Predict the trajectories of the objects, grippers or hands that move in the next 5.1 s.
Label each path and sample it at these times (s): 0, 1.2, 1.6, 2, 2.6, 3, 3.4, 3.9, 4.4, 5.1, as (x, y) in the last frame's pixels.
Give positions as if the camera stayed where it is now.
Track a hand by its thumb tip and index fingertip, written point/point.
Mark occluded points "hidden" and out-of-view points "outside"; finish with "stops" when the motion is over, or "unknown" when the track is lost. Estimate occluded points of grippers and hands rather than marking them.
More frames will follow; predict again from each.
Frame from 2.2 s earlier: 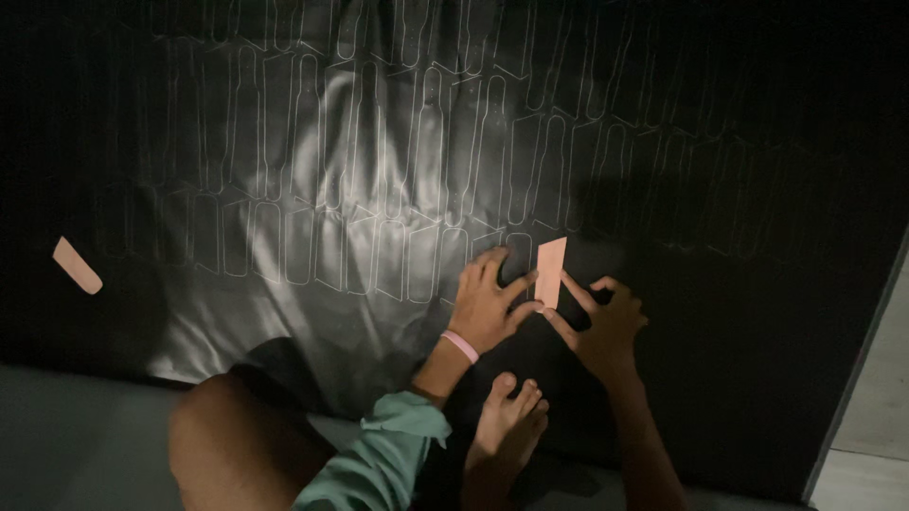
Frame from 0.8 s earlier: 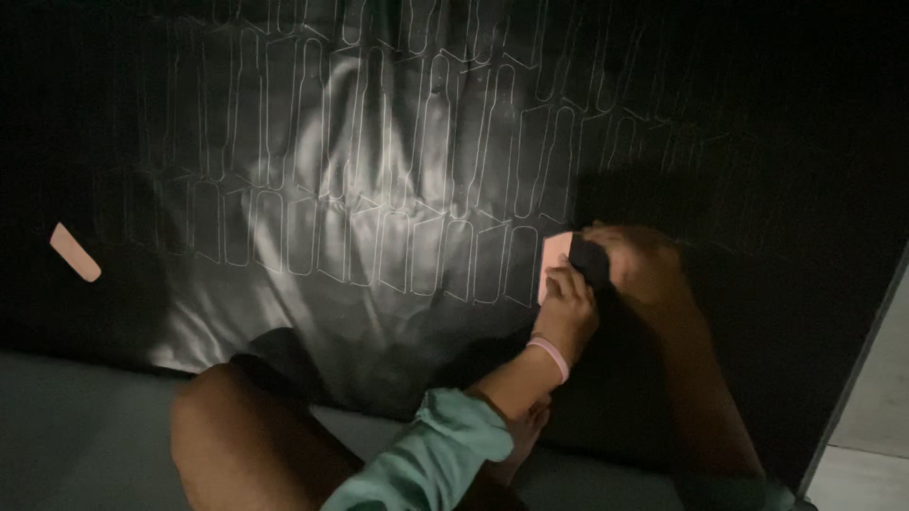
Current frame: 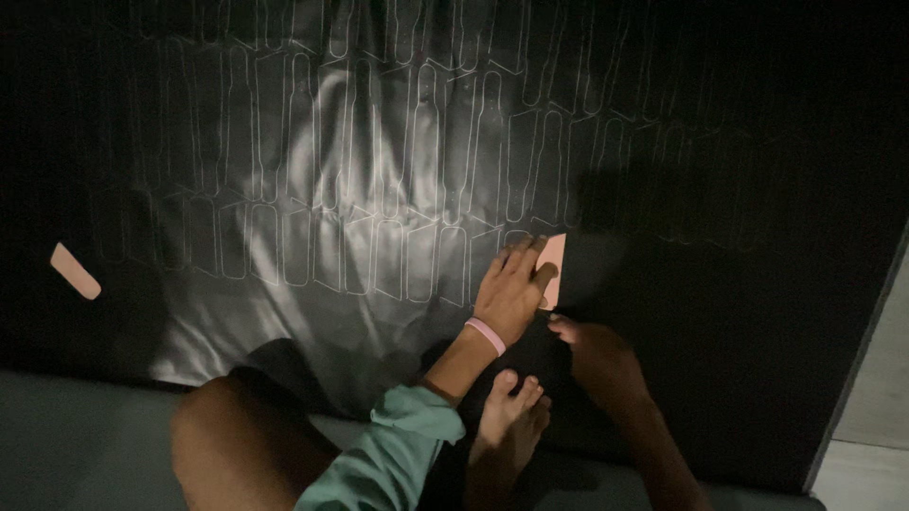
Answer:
pink cardboard template: (551, 271) (570, 272) (570, 273) (570, 274) (572, 271) (576, 273) (576, 274) (572, 265) (570, 271) (598, 271)
thin dark marking pen: (550, 315) hidden hidden hidden hidden (576, 294) (587, 273) (599, 250) (568, 316) hidden
left hand: (542, 292)/(550, 268) (539, 294)/(556, 274) (538, 298)/(556, 275) (536, 299)/(556, 276) (566, 293)/(565, 264) (599, 345)/(598, 311) (584, 338)/(595, 320) (583, 299)/(581, 291) (558, 290)/(561, 276) (590, 337)/(593, 314)
right hand: (585, 350)/(562, 332) (576, 318)/(587, 285) (574, 321)/(587, 285) (574, 323)/(585, 287) (581, 323)/(594, 286) (591, 316)/(576, 308) (590, 290)/(590, 286) (626, 275)/(606, 259) (592, 345)/(576, 330) (608, 329)/(623, 296)

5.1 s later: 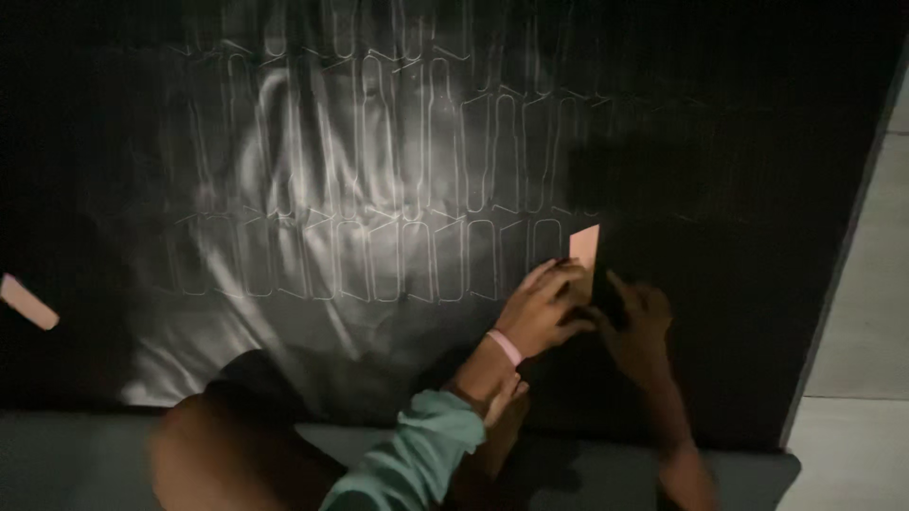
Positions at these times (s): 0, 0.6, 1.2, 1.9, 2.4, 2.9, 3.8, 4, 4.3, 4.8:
pink cardboard template: (584, 257) (575, 261) (579, 261) (578, 253) (574, 257) (579, 243) (579, 250) (577, 246) (594, 231) (638, 267)
thin dark marking pen: hidden hidden hidden hidden (577, 230) (607, 225) (582, 294) (599, 279) hidden hidden
left hand: (579, 323)/(581, 300) (542, 288)/(560, 263) (552, 288)/(567, 262) (582, 297)/(595, 272) (596, 295)/(600, 264) (580, 281)/(581, 267) (560, 267)/(567, 249) (551, 263)/(565, 238) (580, 261)/(599, 256) (521, 359)/(534, 322)
right hand: (596, 314)/(609, 280) (576, 302)/(593, 268) (577, 303)/(594, 266) (602, 305)/(581, 286) (594, 251)/(588, 236) (642, 260)/(627, 247) (615, 310)/(595, 295) (625, 298)/(610, 286) (643, 328)/(631, 314) (690, 442)/(691, 427)

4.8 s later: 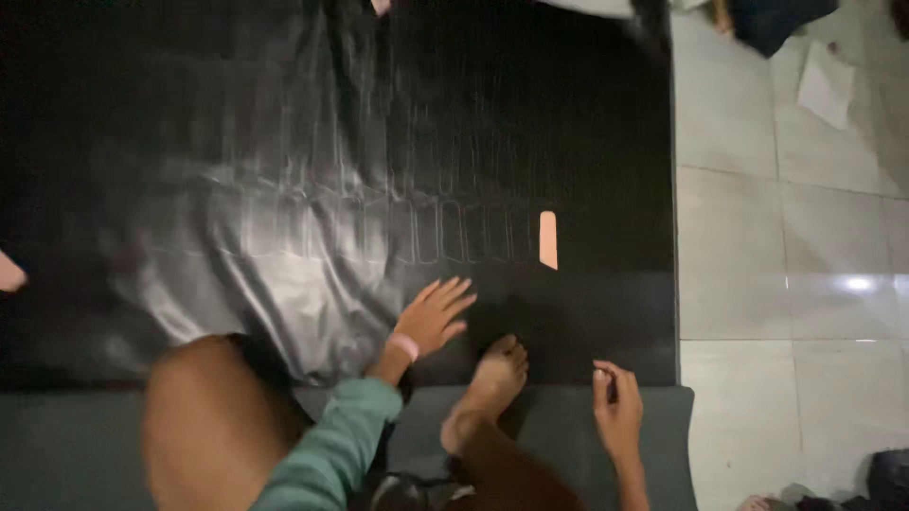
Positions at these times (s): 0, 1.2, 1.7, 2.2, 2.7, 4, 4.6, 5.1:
pink cardboard template: (548, 240) (519, 273) (516, 267) (514, 261) (518, 261) (515, 249) (513, 259) (537, 254)
left hand: (467, 324)/(476, 292) (492, 284)/(502, 267) (486, 284)/(506, 264) (486, 278)/(503, 258) (514, 282)/(508, 258) (520, 277)/(520, 263) (505, 277)/(508, 257) (547, 310)/(540, 290)
right hand: (599, 372)/(598, 363) (521, 310)/(529, 282) (520, 307)/(527, 281) (518, 300)/(527, 274) (519, 301)/(529, 274) (559, 269)/(544, 264) (551, 311)/(537, 303) (557, 302)/(564, 282)

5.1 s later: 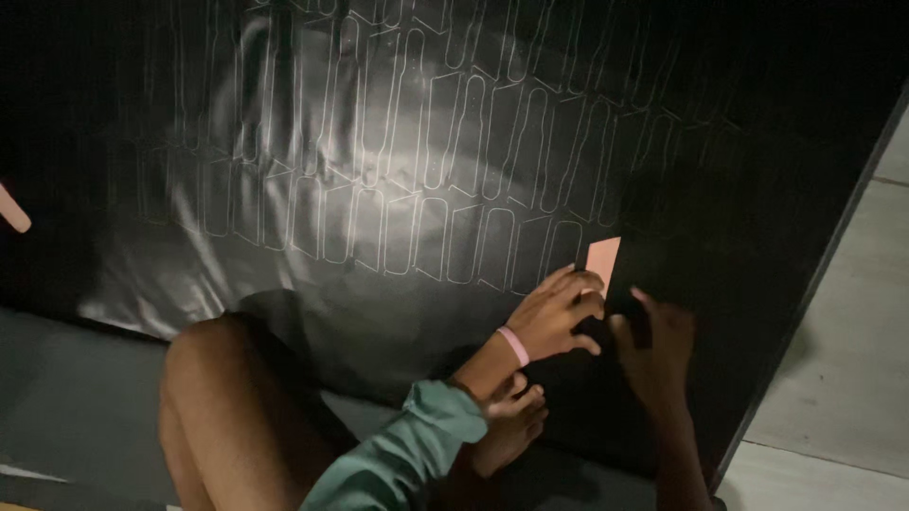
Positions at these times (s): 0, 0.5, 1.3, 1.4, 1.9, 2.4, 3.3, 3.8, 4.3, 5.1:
thin dark marking pen: hidden hidden hidden hidden hidden hidden (618, 226) (598, 314) (607, 297) hidden
left hand: (598, 342)/(594, 314) (549, 286)/(576, 265) (556, 289)/(575, 265) (554, 287)/(574, 264) (567, 289)/(570, 266) (596, 312)/(606, 289) (597, 301)/(601, 274) (580, 283)/(592, 258) (572, 266)/(585, 248) (579, 286)/(600, 265)
right hand: (619, 322)/(636, 298) (590, 316)/(611, 284) (585, 313)/(606, 281) (585, 314)/(605, 280) (580, 312)/(601, 280) (626, 297)/(610, 283) (649, 242)/(635, 227) (627, 339)/(611, 323) (638, 326)/(620, 309) (612, 320)/(628, 291)

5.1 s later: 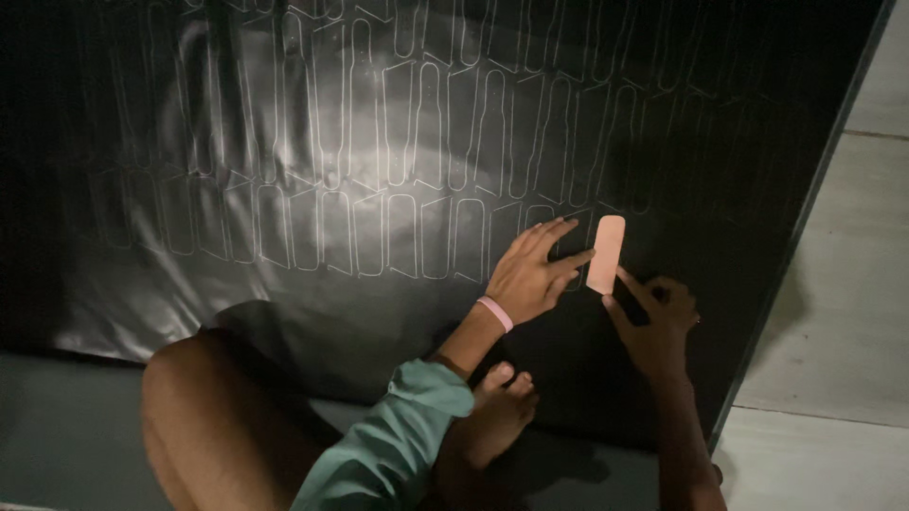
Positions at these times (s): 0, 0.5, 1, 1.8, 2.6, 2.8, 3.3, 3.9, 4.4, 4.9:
pink cardboard template: (605, 255) (601, 254) (602, 254) (605, 253) (605, 255) (606, 253) (630, 252) (624, 248) (623, 248) (615, 244)
thin dark marking pen: hidden hidden hidden (602, 283) (618, 308) (603, 298) hidden hidden hidden hidden
left hand: (570, 277)/(589, 254) (570, 276)/(589, 253) (583, 279)/(589, 254) (610, 318)/(632, 297) (589, 271)/(594, 259) (593, 265)/(592, 257) (622, 290)/(635, 277) (588, 270)/(611, 243) (591, 270)/(610, 241) (618, 282)/(626, 253)
right hand: (605, 307)/(619, 277) (601, 306)/(615, 275) (603, 303)/(617, 274) (623, 304)/(604, 288) (639, 335)/(621, 315) (632, 328)/(608, 308) (691, 308)/(691, 303) (620, 295)/(641, 261) (617, 297)/(638, 262) (687, 258)/(704, 239)

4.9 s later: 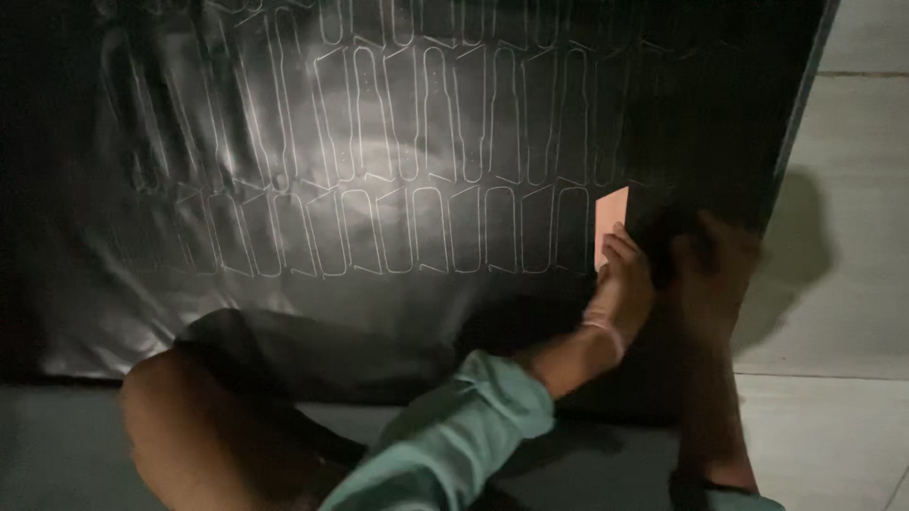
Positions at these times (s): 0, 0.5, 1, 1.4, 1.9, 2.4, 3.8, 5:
pink cardboard template: (609, 227) (610, 229) (614, 230) (619, 234) (616, 232) (644, 233) (636, 224) (628, 228)
thin dark marking pen: hidden (608, 265) (640, 196) (638, 233) (635, 278) hidden hidden hidden
left hand: (614, 266)/(621, 236) (617, 277)/(619, 263) (633, 277)/(634, 246) (600, 260)/(621, 240) (601, 242)/(609, 225) (635, 296)/(634, 268) (604, 257)/(623, 226) (646, 289)/(659, 266)
right hand: (684, 238)/(702, 218) (627, 296)/(618, 288) (665, 222)/(656, 208) (663, 271)/(651, 261) (669, 303)/(647, 286) (651, 287)/(673, 253) (636, 275)/(653, 248) (651, 261)/(636, 253)

